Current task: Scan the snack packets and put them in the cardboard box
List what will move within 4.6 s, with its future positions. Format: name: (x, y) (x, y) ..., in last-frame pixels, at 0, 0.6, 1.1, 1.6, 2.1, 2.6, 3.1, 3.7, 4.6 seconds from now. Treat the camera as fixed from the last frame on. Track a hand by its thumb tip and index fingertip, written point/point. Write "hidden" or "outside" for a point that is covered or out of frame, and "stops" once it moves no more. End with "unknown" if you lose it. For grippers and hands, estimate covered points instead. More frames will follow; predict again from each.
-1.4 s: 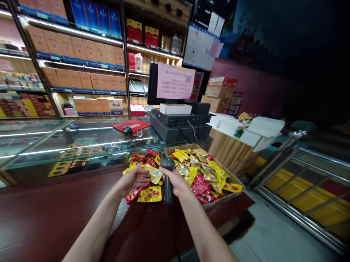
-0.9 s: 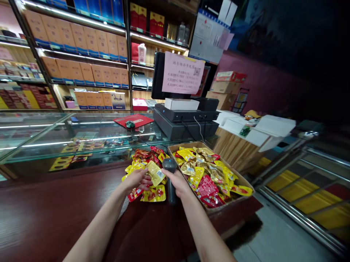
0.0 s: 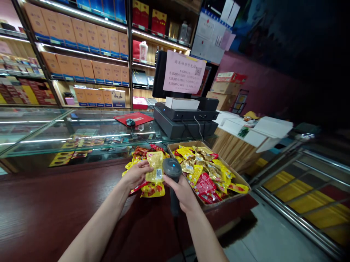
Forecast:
black handheld barcode scanner: (173, 183) (156, 195) (157, 195) (171, 184) (239, 175) (217, 180) (173, 190) (173, 193) (160, 205)
large pale gold snack packet: (155, 166) (147, 159) (148, 159) (155, 168) (202, 159) (205, 173) (207, 186) stops
yellow snack packet: (153, 190) (153, 190) (153, 190) (153, 190) (153, 190) (153, 190) (153, 190) (151, 186) (147, 165)
left hand: (155, 169)/(154, 161) (148, 165)/(147, 157) (148, 166)/(148, 155) (156, 164)/(157, 161) (202, 142)/(208, 153) (175, 143)/(179, 151) (140, 167)/(147, 173) (154, 193)/(158, 182) (150, 166)/(149, 163)
right hand: (164, 175)/(163, 169) (144, 191)/(148, 194) (146, 191)/(148, 195) (161, 176)/(161, 170) (231, 162)/(223, 158) (208, 170)/(203, 164) (163, 182)/(163, 175) (166, 180)/(164, 176) (148, 199)/(152, 202)

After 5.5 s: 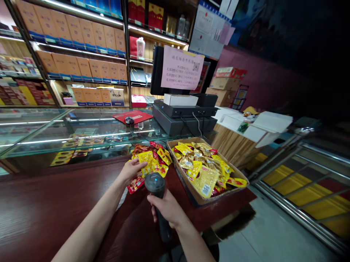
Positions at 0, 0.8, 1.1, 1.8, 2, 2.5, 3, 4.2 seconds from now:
black handheld barcode scanner: (159, 202) (178, 179) (217, 162) (191, 169) (168, 178) (156, 189) (162, 189) (165, 178)
yellow snack packet: (147, 162) (158, 166) (188, 145) (214, 157) stops
red snack packet: (136, 184) (136, 184) (136, 184) (136, 184) (136, 184) (136, 184) (146, 175) (151, 158)
left hand: (149, 164)/(147, 159) (155, 156)/(163, 160) (187, 129)/(199, 139) (150, 136)/(157, 144) (133, 147)/(140, 152) (135, 175)/(135, 174) (147, 180)/(146, 178) (154, 163)/(152, 156)
right hand: (147, 196)/(151, 199) (169, 174)/(169, 168) (209, 152)/(206, 150) (182, 162)/(181, 158) (159, 172)/(159, 168) (148, 179)/(150, 178) (155, 180)/(154, 176) (155, 168)/(158, 174)

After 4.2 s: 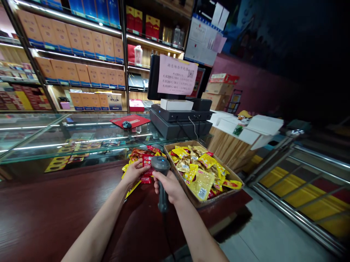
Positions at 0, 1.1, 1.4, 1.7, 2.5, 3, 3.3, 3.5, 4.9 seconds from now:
black handheld barcode scanner: (162, 181) (214, 147) (216, 154) (183, 172) (155, 187) (165, 185) (165, 184) (165, 184) (236, 170)
red snack packet: (148, 162) (191, 146) (196, 155) stops
long yellow snack packet: (132, 188) (132, 188) (132, 188) (132, 188) (138, 176) (148, 166) (148, 167) (149, 167) (210, 165)
left hand: (151, 166)/(149, 160) (185, 127)/(193, 139) (178, 130)/(181, 140) (150, 142)/(157, 150) (145, 180)/(144, 173) (153, 170)/(152, 163) (153, 171)/(152, 164) (154, 172)/(152, 164) (188, 139)/(197, 153)
right hand: (152, 171)/(155, 178) (204, 139)/(206, 139) (206, 146)/(209, 147) (174, 165)/(173, 162) (147, 180)/(147, 175) (155, 177)/(157, 181) (155, 176)/(158, 181) (155, 176)/(158, 182) (228, 157)/(224, 156)

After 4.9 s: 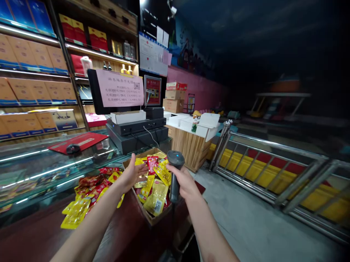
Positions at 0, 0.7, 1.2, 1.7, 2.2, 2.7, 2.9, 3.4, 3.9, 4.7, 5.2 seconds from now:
black handheld barcode scanner: (175, 174) (97, 214) (91, 214) (94, 216) (92, 226) (101, 215) (113, 210) (158, 161) (134, 194) (105, 218) (107, 214)
yellow snack packet: (77, 212) (77, 212) (77, 213) (84, 205) (91, 195) (96, 201) (102, 206) (143, 163) (163, 181) stops
red snack packet: hidden (95, 213) (95, 213) (95, 213) (95, 213) (95, 213) (95, 213) (95, 213) (95, 213) (89, 206) (97, 199)
left hand: (135, 153)/(150, 163) (34, 190)/(73, 187) (80, 207)/(80, 197) (80, 199)/(84, 189) (87, 197)/(86, 193) (87, 197)/(87, 193) (87, 194)/(99, 194) (121, 144)/(141, 154) (80, 178)/(100, 187) (85, 218)/(90, 210) (91, 206)/(96, 199)
right hand: (166, 164)/(167, 162) (80, 210)/(86, 204) (79, 206)/(82, 205) (76, 212)/(84, 211) (74, 220)/(82, 228) (86, 211)/(92, 204) (100, 203)/(105, 197) (148, 154)/(148, 156) (122, 189)/(122, 185) (92, 214)/(91, 212) (94, 211)/(97, 217)

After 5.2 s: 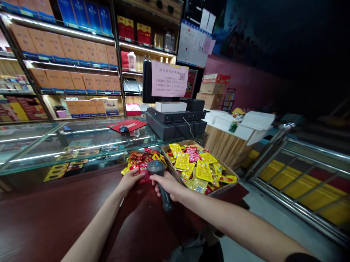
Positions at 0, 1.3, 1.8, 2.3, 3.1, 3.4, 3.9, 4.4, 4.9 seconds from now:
black handheld barcode scanner: (161, 183) (174, 173) (209, 148) (170, 174) (164, 181) (157, 182) (161, 180) (155, 187) (155, 186)
red snack packet: (144, 172) (159, 172) (190, 156) stops
small yellow snack packet: (157, 175) (157, 175) (157, 175) (157, 175) (151, 172) (150, 185) (147, 174) stops
left hand: (146, 174)/(146, 171) (151, 154)/(164, 162) (179, 131)/(182, 142) (136, 157)/(146, 164) (140, 165)/(144, 167) (151, 177)/(152, 174) (149, 177)/(149, 171) stops
right hand: (151, 177)/(153, 182) (165, 167)/(165, 166) (200, 141)/(203, 142) (162, 166)/(165, 167) (156, 172)/(157, 171) (150, 175)/(149, 173) (153, 173)/(153, 170) (145, 180)/(148, 186) (144, 179)/(148, 185)

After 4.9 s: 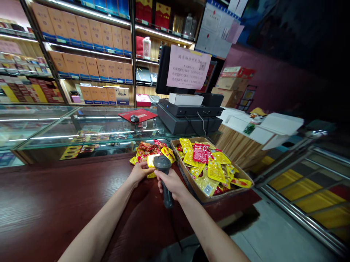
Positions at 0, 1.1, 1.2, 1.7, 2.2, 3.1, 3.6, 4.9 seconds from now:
black handheld barcode scanner: (165, 179) (225, 146) (218, 147) (172, 160) (159, 165) (172, 186) (170, 188) (244, 154)
small yellow snack packet: (152, 164) (185, 147) (185, 147) (185, 147) (185, 147) (185, 147) (185, 147) hidden
red snack packet: hidden hidden (150, 160) (150, 160) (146, 161) (157, 170) (156, 172) (202, 154)
left hand: (156, 169)/(156, 163) (189, 118)/(198, 133) (182, 119)/(192, 133) (136, 136)/(148, 144) (140, 148)/(145, 152) (156, 169)/(158, 166) (157, 170)/(159, 168) (213, 127)/(213, 140)
right hand: (154, 170)/(157, 176) (216, 135)/(217, 136) (209, 137)/(210, 139) (163, 151)/(164, 152) (151, 158)/(151, 157) (163, 176)/(165, 184) (161, 177)/(163, 186) (236, 141)/(232, 141)

